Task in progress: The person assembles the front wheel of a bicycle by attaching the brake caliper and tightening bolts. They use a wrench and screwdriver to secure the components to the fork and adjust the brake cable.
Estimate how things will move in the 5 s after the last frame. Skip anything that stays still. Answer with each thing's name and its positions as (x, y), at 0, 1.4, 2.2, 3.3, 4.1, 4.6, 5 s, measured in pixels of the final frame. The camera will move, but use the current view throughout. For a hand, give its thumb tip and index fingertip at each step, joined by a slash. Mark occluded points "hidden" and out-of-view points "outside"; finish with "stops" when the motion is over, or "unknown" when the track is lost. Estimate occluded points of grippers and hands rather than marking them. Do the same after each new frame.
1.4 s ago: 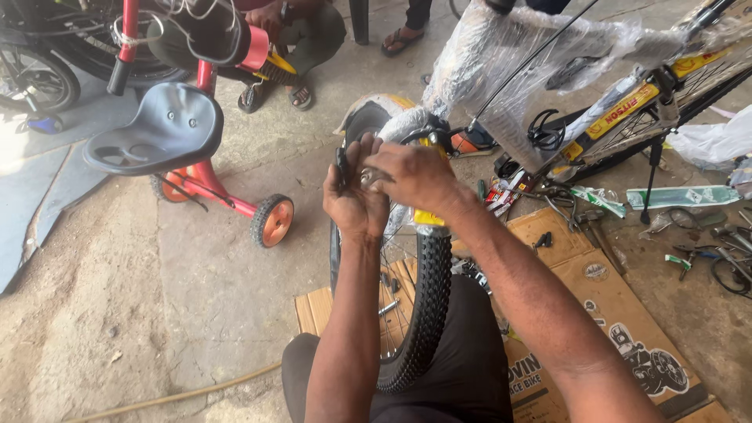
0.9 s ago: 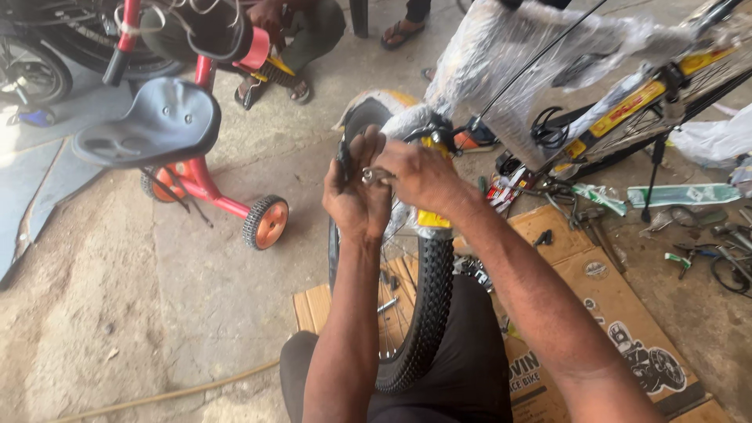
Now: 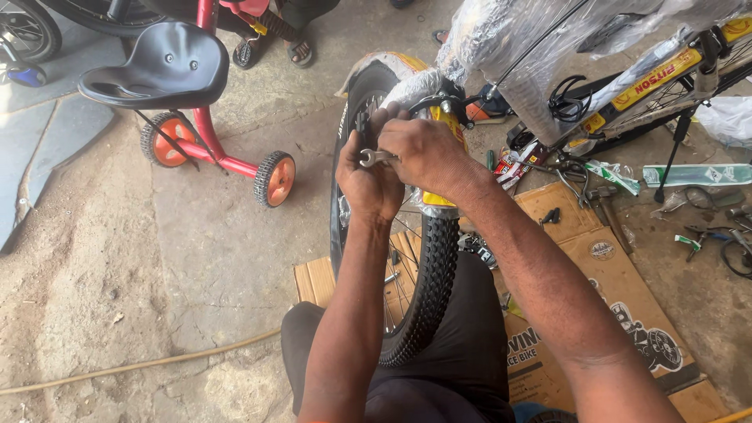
small silver wrench: (381, 157) (416, 114) (435, 105) (453, 105) (437, 102) (447, 102) (440, 105)
small black bracket with bolt: (363, 132) (384, 135) (390, 134) (408, 139) (401, 138) (409, 137) (407, 139)
left hand: (352, 133)/(382, 108) (403, 135)/(400, 133) (406, 139)/(400, 145) (391, 127)/(408, 144) stops
right hand: (386, 153)/(387, 147) (396, 129)/(401, 127) (408, 123)/(412, 122) (417, 127)/(416, 123) (403, 119)/(407, 122) (413, 121)/(414, 119) (408, 117)/(415, 124)

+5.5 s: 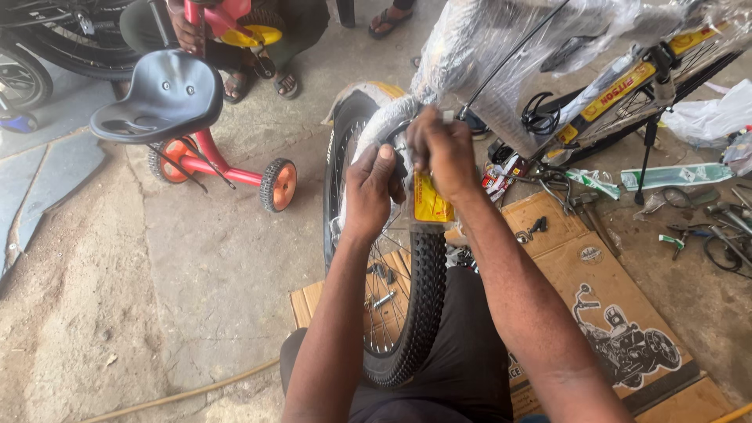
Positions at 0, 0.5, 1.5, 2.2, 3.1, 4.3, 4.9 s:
small silver wrench: (447, 120) (455, 147) (459, 164) (443, 225) hidden hidden (457, 212)
small black bracket with bolt: (399, 163) (405, 161) (412, 157) (430, 243) hidden hidden (440, 220)
left hand: (386, 145)/(396, 170) (393, 142)/(401, 166) (430, 162)/(413, 164) (408, 202)/(414, 159) (417, 217)/(420, 172) (428, 217)/(426, 173) (421, 206)/(419, 163)
right hand: (421, 122)/(414, 149) (458, 107)/(421, 113) (434, 156)/(420, 154) (435, 222)/(439, 232) (380, 287)/(383, 283) (375, 256)/(377, 245) (438, 217)/(442, 207)

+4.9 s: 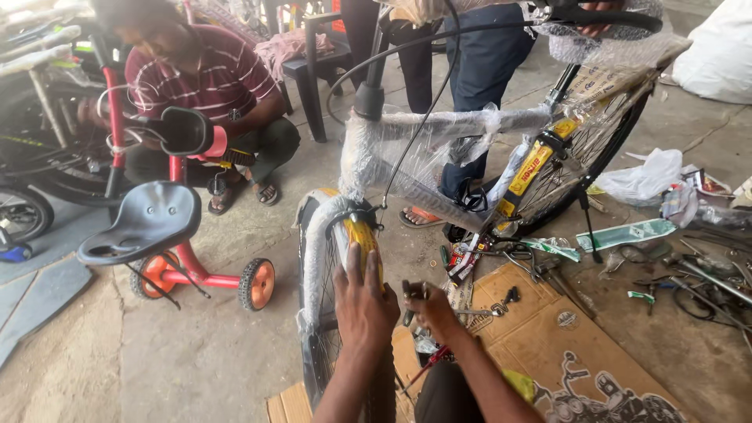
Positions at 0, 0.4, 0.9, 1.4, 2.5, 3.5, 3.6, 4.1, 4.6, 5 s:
small silver wrench: (423, 291) (423, 258) (388, 251) (384, 256) (384, 250) (399, 248) (396, 248) (387, 248) (389, 282) (391, 260)
small black bracket with bolt: (409, 301) (427, 246) (363, 243) (361, 243) hidden (372, 253) (374, 253) (371, 252) stops
left hand: (378, 288)/(370, 249) (377, 288)/(365, 256) (351, 247)/(357, 233) (352, 238)/(361, 234) (358, 220)/(375, 234) (362, 220)/(380, 242) (365, 220)/(380, 242) (363, 221)/(378, 244) (369, 227)/(376, 239) (356, 229)/(374, 244)
right hand: (406, 298)/(409, 289) (423, 267)/(408, 247) (367, 256)/(358, 248) (361, 254)/(362, 248) (373, 237)/(375, 217) (397, 259)/(390, 247) (392, 256)/(385, 245) (387, 249)/(387, 243) (375, 287)/(376, 275) (401, 242)/(405, 255)

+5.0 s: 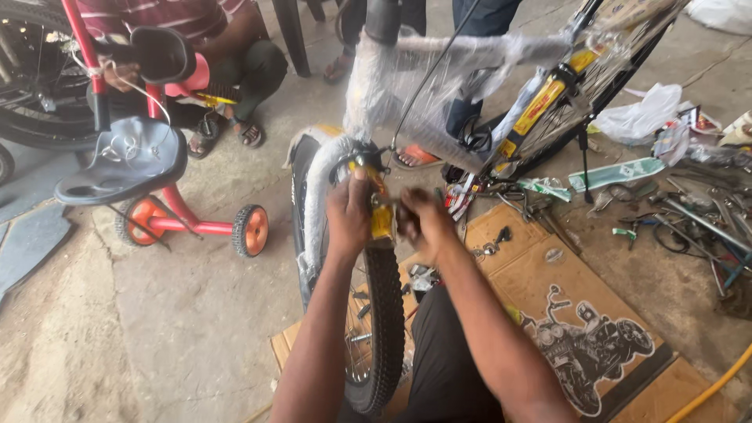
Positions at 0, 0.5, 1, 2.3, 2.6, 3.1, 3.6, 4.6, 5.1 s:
small silver wrench: (394, 203) (391, 204) (385, 222) (388, 195) (389, 203) (390, 201) (391, 199) (387, 218) (404, 208)
left hand: (359, 172)/(378, 187) (365, 167)/(380, 191) (372, 171)/(378, 193) (362, 167)/(379, 189) (371, 169)/(384, 192) (365, 171)/(379, 192) (361, 163)/(376, 184) (371, 176)/(376, 200) (366, 180)/(370, 202)
right hand: (404, 184)/(407, 197) (405, 207)/(399, 210) (396, 227)/(391, 225) (392, 198)/(392, 203) (394, 202)/(394, 207) (427, 162)/(429, 161) (396, 198)/(392, 204) (392, 211)/(392, 220) (407, 211)/(406, 211)

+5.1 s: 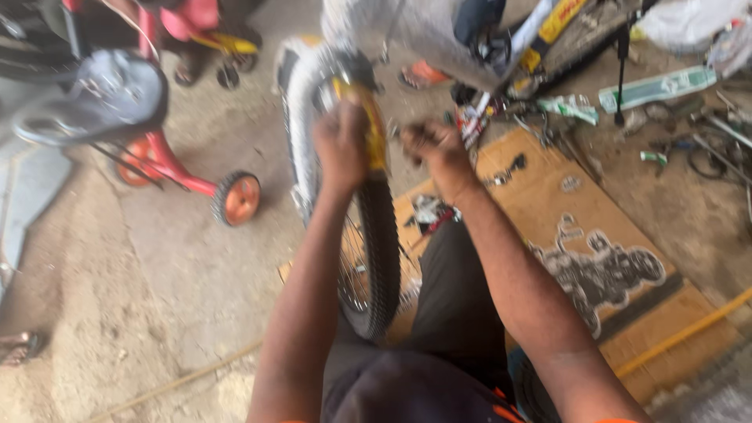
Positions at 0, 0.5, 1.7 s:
small silver wrench: (402, 132) (467, 158) (476, 188)
left hand: (355, 98)/(363, 126) (347, 93)/(355, 124) (347, 155)/(353, 146)
right hand: (405, 135)/(404, 136) (455, 165)/(447, 158) (466, 192)/(466, 189)

